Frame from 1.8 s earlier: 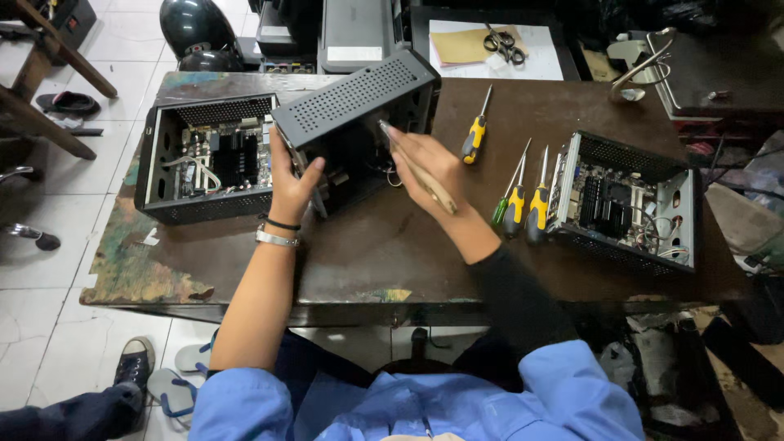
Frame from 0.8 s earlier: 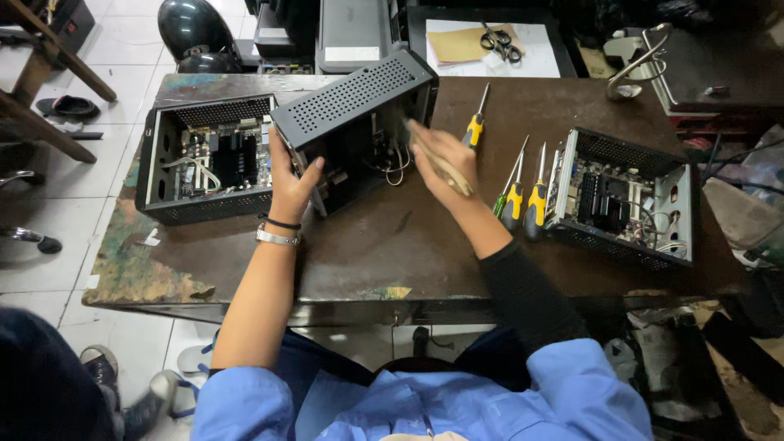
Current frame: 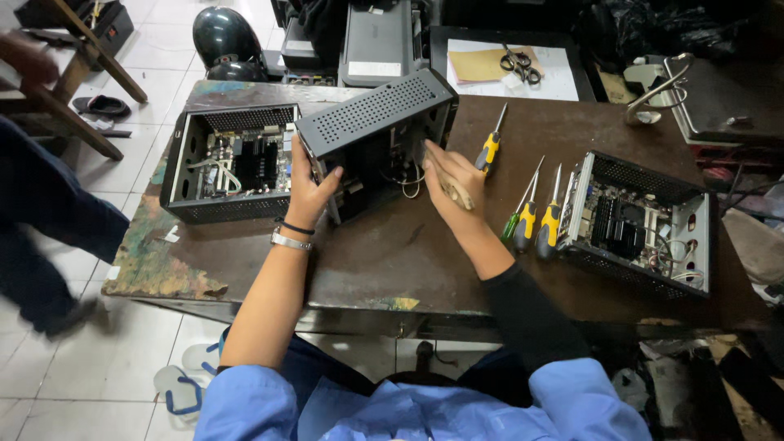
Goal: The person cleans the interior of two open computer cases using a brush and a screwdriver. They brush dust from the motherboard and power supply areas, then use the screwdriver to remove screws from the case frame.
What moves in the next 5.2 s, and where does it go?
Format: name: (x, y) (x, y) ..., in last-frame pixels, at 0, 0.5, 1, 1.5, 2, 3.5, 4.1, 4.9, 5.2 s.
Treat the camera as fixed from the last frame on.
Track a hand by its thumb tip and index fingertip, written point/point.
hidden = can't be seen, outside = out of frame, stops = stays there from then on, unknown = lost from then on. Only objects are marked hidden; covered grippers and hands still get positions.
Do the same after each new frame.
open black computer case: (379, 145) (377, 143) (378, 143) (377, 141) (379, 144) (407, 193) stops
wooden-handled paintbrush: (443, 175) (404, 191) (413, 180) (414, 175) (482, 163) (507, 119) (440, 131) (440, 149) (435, 154)
left hand: (341, 173)/(309, 130) (341, 176)/(310, 131) (339, 180)/(313, 133) (335, 171)/(311, 129) (338, 171)/(275, 128) (355, 142)/(339, 153) (354, 143)/(357, 137) stops
right hand: (426, 163)/(421, 144) (394, 175)/(392, 153) (394, 146)/(417, 162) (407, 166)/(407, 152) (461, 152)/(477, 112) (498, 97)/(490, 112) (427, 128)/(445, 140) (424, 152)/(438, 159) (419, 153)/(434, 166)

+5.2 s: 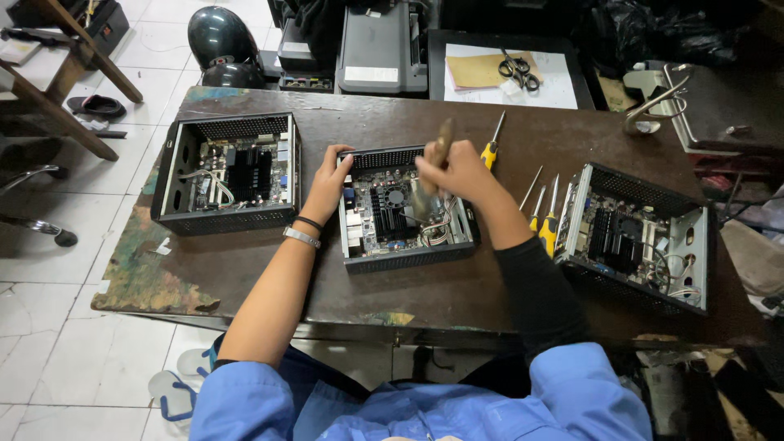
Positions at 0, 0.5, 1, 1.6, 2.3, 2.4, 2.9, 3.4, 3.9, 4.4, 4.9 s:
wooden-handled paintbrush: (432, 169) (432, 176) (432, 162) (430, 170) (398, 169) (422, 161) (430, 154) (427, 163) (420, 167) (402, 191) (394, 205)
right hand: (416, 168)/(431, 181) (413, 177)/(428, 189) (415, 158)/(429, 170) (413, 170)/(423, 180) (391, 173)/(394, 168) (409, 165)/(412, 162) (420, 157)/(425, 163) (420, 167)/(420, 165) (411, 165)/(410, 164) (393, 192)/(393, 193) (386, 219)/(385, 222)

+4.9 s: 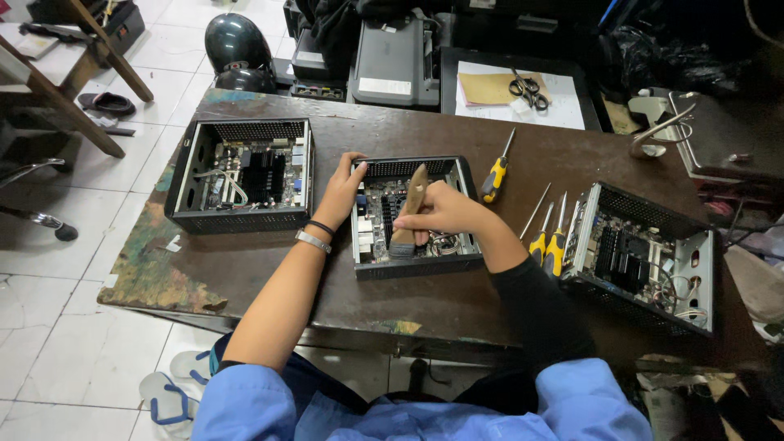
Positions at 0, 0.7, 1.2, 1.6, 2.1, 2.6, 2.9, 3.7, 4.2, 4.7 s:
open black computer case: (415, 217) (416, 215) (417, 215) (414, 216) (411, 218) (412, 215) (412, 212) (413, 173) stops
wooden-handled paintbrush: (409, 212) (409, 207) (445, 198) (482, 162) (495, 162) (470, 174) (467, 165) (498, 148) (511, 202) (439, 215)
left hand: (364, 162)/(366, 155) (365, 162)/(367, 155) (364, 162)/(365, 155) (364, 181)/(360, 154) (356, 190)/(359, 160) (355, 186)/(358, 161) (359, 172)/(355, 138) (376, 185)/(349, 141) (378, 189)/(351, 144) (375, 196)/(348, 150)
right hand: (401, 225)/(399, 228) (400, 208)/(395, 215) (428, 198)/(432, 208) (477, 132)/(472, 161) (478, 139)/(477, 155) (450, 174)/(470, 185) (451, 170)/(467, 178) (485, 139)/(496, 131) (528, 210)/(536, 177) (422, 208)/(432, 206)

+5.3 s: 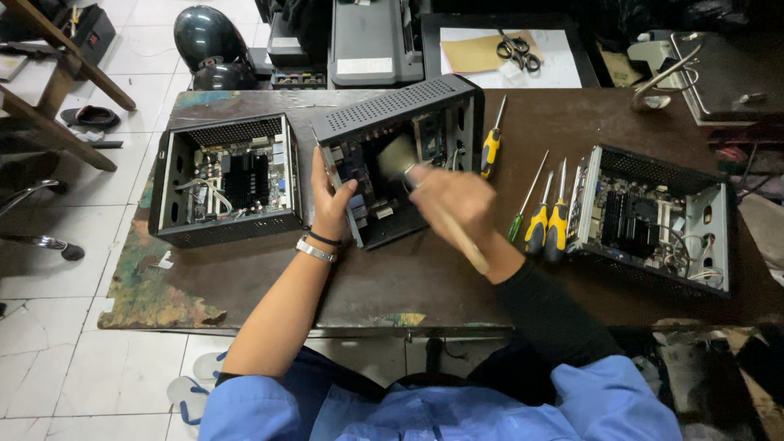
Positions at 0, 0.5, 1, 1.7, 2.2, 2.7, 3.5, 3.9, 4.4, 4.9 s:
wooden-handled paintbrush: (431, 202) (421, 249) (449, 206) (447, 226) (452, 232) (414, 242) (416, 251) (413, 264) (419, 246) (419, 236)
right hand: (416, 188)/(415, 177) (402, 228)/(400, 223) (427, 218)/(422, 220) (426, 208)/(414, 204) (430, 212)/(418, 206) (390, 235)/(385, 219) (388, 240)/(370, 231) (382, 248)/(369, 244) (389, 236)/(375, 223) (394, 226)/(397, 219)

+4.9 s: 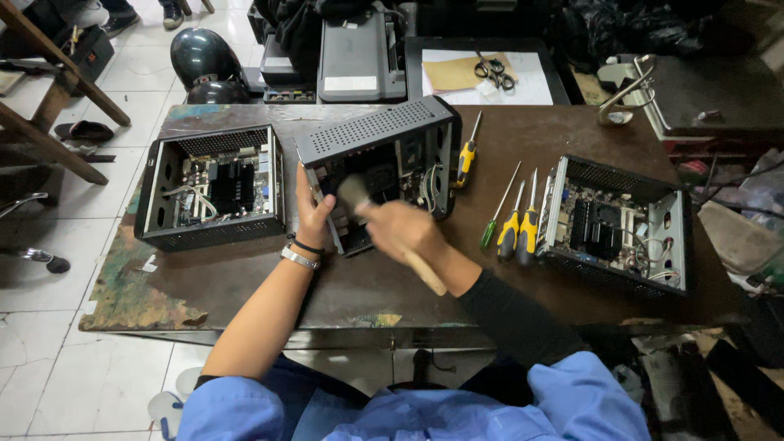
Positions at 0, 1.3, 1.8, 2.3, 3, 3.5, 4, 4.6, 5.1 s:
wooden-handled paintbrush: (392, 234) (375, 241) (382, 232) (423, 225) (446, 187) (432, 214) (436, 208) (433, 214) (439, 216)
right hand: (368, 225)/(371, 219) (348, 218)/(342, 205) (360, 215)/(351, 202) (395, 217)/(411, 217) (421, 167)/(415, 153) (414, 206)/(415, 204) (414, 196)/(409, 195) (412, 194)/(404, 194) (421, 194)/(413, 191)

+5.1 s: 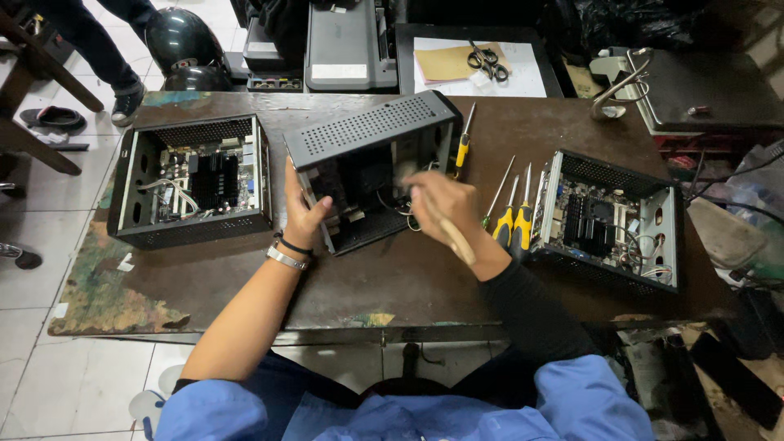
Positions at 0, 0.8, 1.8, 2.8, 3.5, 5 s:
wooden-handled paintbrush: (434, 213) (433, 214) (430, 212) (428, 212) (371, 187) (431, 170)
left hand: (333, 201)/(294, 147) (328, 192)/(293, 138) (329, 195)/(294, 142) (326, 185)/(290, 136) stops
right hand: (415, 190)/(407, 187) (407, 195)/(397, 193) (405, 194)/(399, 187) (406, 195)/(401, 193) (353, 158)/(366, 136) (403, 154)/(417, 130)

